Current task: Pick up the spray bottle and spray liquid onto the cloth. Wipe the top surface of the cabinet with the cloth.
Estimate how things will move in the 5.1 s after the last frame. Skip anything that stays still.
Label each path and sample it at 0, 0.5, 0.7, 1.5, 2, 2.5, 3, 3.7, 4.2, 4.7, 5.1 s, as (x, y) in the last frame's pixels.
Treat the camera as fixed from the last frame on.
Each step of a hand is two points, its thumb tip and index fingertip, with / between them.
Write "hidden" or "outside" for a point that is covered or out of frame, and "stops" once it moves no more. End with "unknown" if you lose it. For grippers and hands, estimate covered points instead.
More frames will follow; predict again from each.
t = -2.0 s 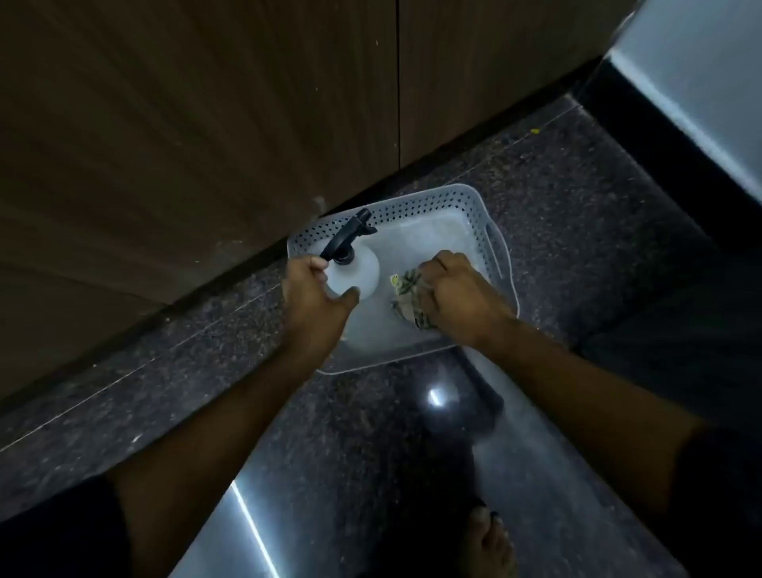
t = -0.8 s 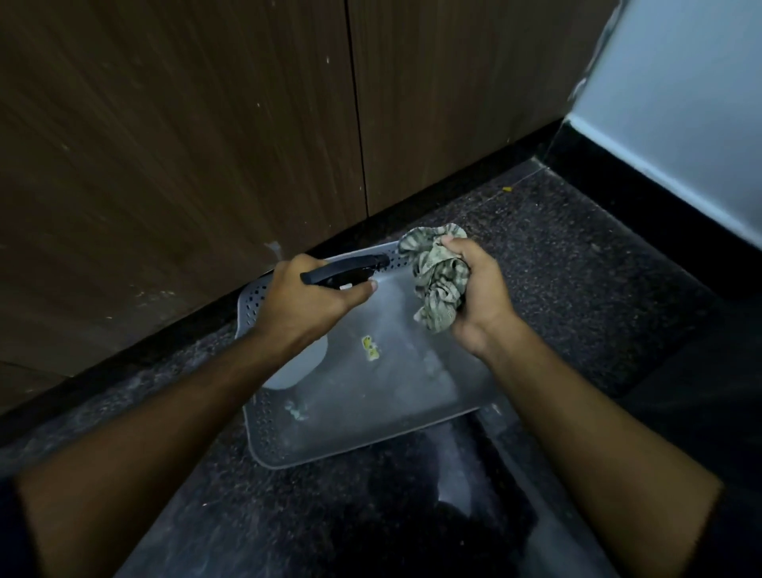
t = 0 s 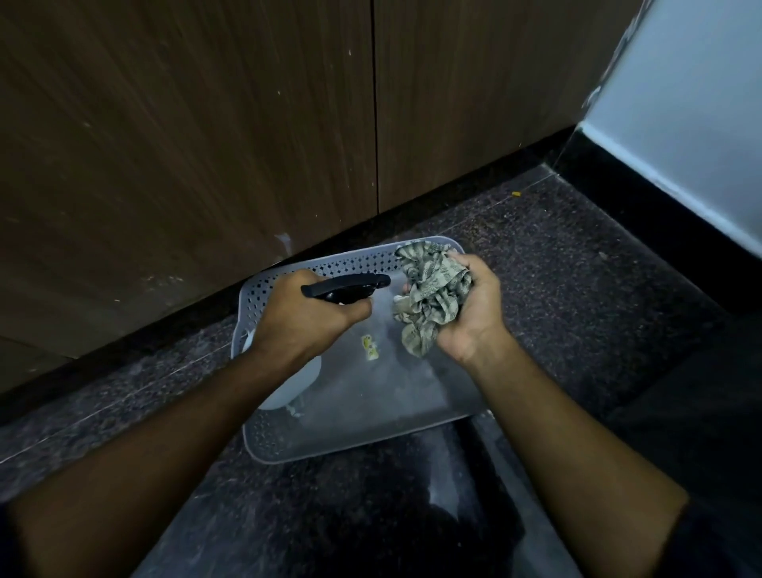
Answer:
white spray bottle with black trigger: (300, 349) (302, 342) (304, 340) (298, 339) (305, 347) (295, 340) (297, 347) (321, 318) stops
green checked cloth: (431, 293) (438, 284) (440, 282) (438, 278) (444, 270) (440, 275) (441, 268) (435, 274) (411, 275) (486, 176) hidden
left hand: (367, 298)/(356, 305) (368, 288)/(358, 289) (367, 282)/(357, 284) (359, 285)/(351, 290) (368, 296)/(359, 304) (350, 272)/(339, 284) (363, 301)/(352, 307) (350, 276)/(349, 272) (267, 294)/(296, 265) (377, 162)/(409, 159) outside
right hand: (446, 254)/(417, 260) (445, 245)/(421, 249) (449, 243)/(427, 248) (446, 240)/(427, 246) (452, 232)/(432, 235) (448, 237)/(431, 243) (445, 233)/(430, 238) (439, 237)/(421, 240) (406, 238)/(394, 247) (483, 130)/(484, 157) unknown

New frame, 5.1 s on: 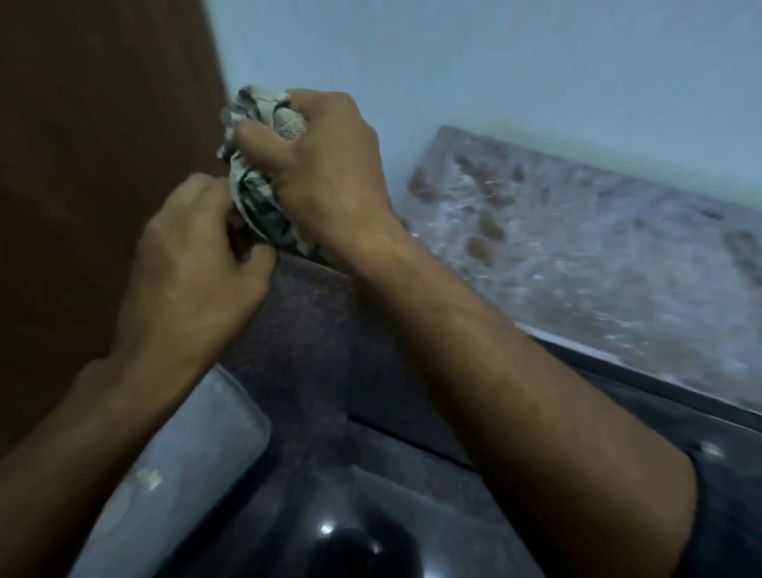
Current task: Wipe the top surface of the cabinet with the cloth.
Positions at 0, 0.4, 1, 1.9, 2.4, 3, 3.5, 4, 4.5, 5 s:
green checked cloth: (264, 173) (434, 166) (439, 236) (444, 255) (426, 257) (426, 277) (440, 262) (435, 237) (441, 223) (443, 213)
left hand: (262, 237)/(251, 229) (345, 209)/(359, 194) (364, 213)/(391, 194) (364, 217)/(385, 203) (356, 206)/(364, 207) (359, 210)/(363, 202) (374, 218)/(379, 213) (369, 219)/(379, 216) (389, 197)/(389, 193) (377, 191)/(382, 194)
right hand: (234, 128)/(271, 159) (414, 138)/(428, 158) (388, 230)/(398, 218) (392, 255)/(405, 251) (383, 235)/(386, 237) (382, 288)/(379, 268) (391, 252)/(395, 240) (384, 234)/(403, 213) (411, 226)/(413, 211) (416, 212)/(417, 210)

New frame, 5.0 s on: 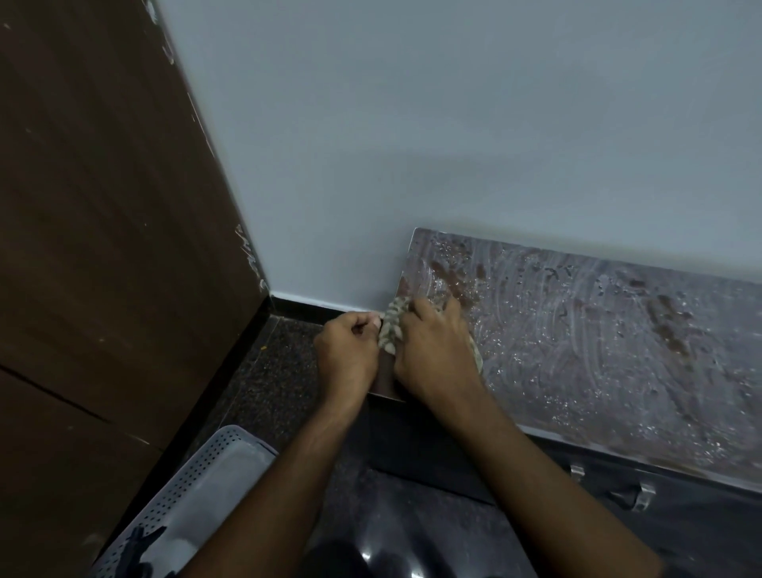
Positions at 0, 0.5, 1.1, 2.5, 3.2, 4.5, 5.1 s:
green checked cloth: (424, 333) (420, 331) (419, 361) (429, 243) (429, 252) (417, 324) (410, 372)
left hand: (374, 317)/(378, 316) (364, 319)/(370, 309) (376, 308)/(384, 321) (405, 254)/(408, 261) (393, 265)/(392, 268) (378, 309)/(375, 322) (383, 315)/(379, 321)
right hand: (404, 339)/(405, 328) (402, 334)/(399, 322) (387, 379)/(382, 357) (413, 241)/(417, 240) (419, 259)/(420, 250) (395, 310)/(399, 304) (385, 381)/(387, 360)

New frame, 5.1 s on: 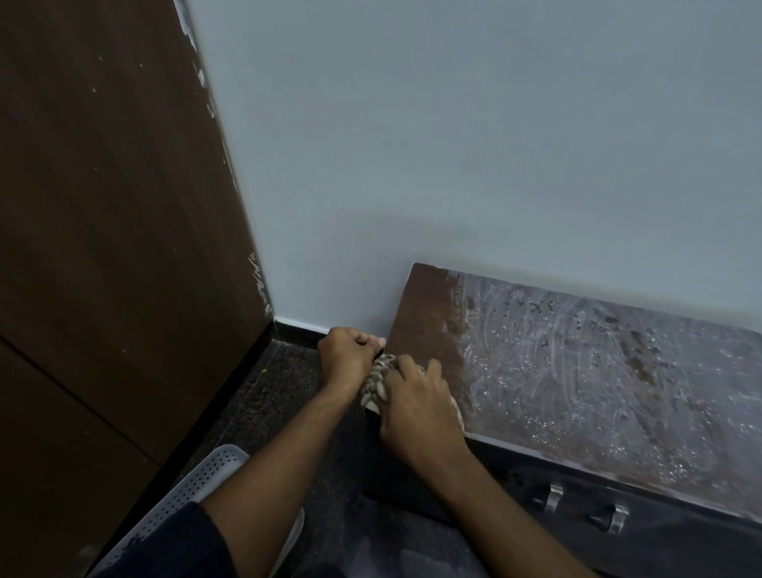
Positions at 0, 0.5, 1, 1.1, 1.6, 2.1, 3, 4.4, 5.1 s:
green checked cloth: (405, 390) (405, 397) (410, 371) (408, 374) (395, 383) (393, 394) (417, 326) (455, 283) (459, 293)
left hand: (382, 338)/(378, 343) (382, 340)/(380, 344) (377, 338)/(374, 341) (373, 337)/(371, 341) (369, 330)/(367, 338) (375, 337)/(372, 347) (387, 317)/(390, 320) (424, 274)/(429, 270) (436, 284)/(437, 299)
right hand: (382, 396)/(384, 378) (390, 409)/(388, 391) (386, 367)/(388, 350) (375, 372)/(380, 354) (368, 376)/(375, 360) (362, 395)/(371, 372) (397, 323)/(400, 312) (442, 282)/(448, 275) (443, 296)/(444, 289)

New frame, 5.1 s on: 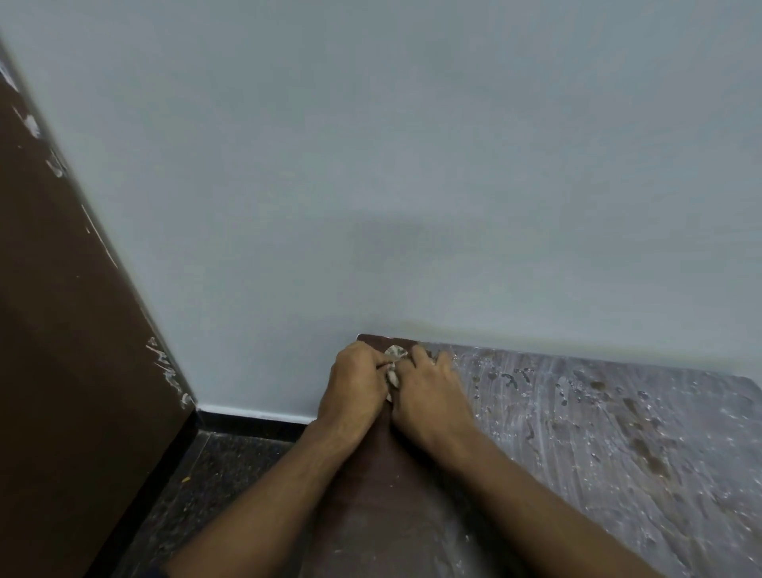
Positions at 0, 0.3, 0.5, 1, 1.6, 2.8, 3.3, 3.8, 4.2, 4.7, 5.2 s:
green checked cloth: (417, 373) (424, 351) (426, 357) (427, 461) (423, 495) outside (432, 494) (464, 536) (482, 542) (487, 552) (486, 525)
left hand: (386, 365)/(390, 385) (386, 364)/(390, 376) (391, 358)/(399, 361) (381, 437)/(391, 442) (364, 464)/(374, 457) (375, 471)/(379, 464) (367, 471)/(371, 465) (394, 507)/(397, 497) (423, 513)/(430, 505) (426, 497)/(429, 484) (427, 503)/(430, 490)
right hand: (396, 381)/(398, 368) (415, 341)/(417, 335) (418, 356)/(417, 348) (406, 478)/(402, 454) (399, 511)/(391, 481) outside (406, 495)/(406, 469) (441, 541)/(433, 515) (461, 548)/(449, 516) (484, 563)/(469, 538) (477, 526)/(465, 498)

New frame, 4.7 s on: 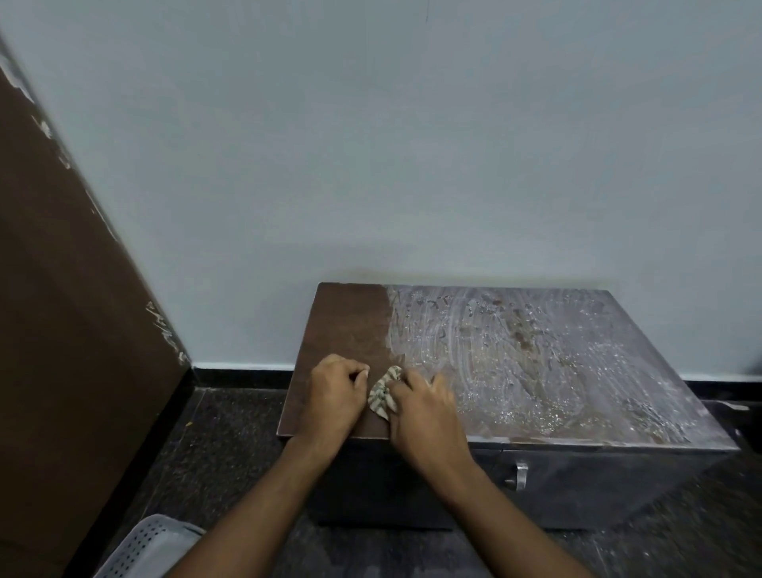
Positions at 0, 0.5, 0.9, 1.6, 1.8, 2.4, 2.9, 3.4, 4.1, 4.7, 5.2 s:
green checked cloth: (402, 396) (403, 382) (398, 359) (395, 288) (394, 294) (396, 308) (387, 332) (385, 360) (406, 354) (424, 398) (428, 406)
left hand: (364, 371)/(367, 365) (364, 373)/(366, 366) (361, 351)/(363, 363) (370, 301)/(374, 300) (364, 295)/(371, 297) (364, 298)/(370, 284) (351, 315)/(359, 309) (348, 327)/(358, 319) (372, 338)/(382, 334) (392, 351)/(401, 347) (401, 356)/(411, 353)
right hand: (399, 400)/(392, 391) (395, 381)/(390, 370) (383, 361)/(382, 349) (389, 283)/(388, 281) (386, 295)/(387, 291) (384, 310)/(380, 299) (363, 334)/(360, 319) (359, 379)/(357, 360) (386, 346)/(382, 338) (398, 402)/(393, 375) (414, 418)/(407, 391)

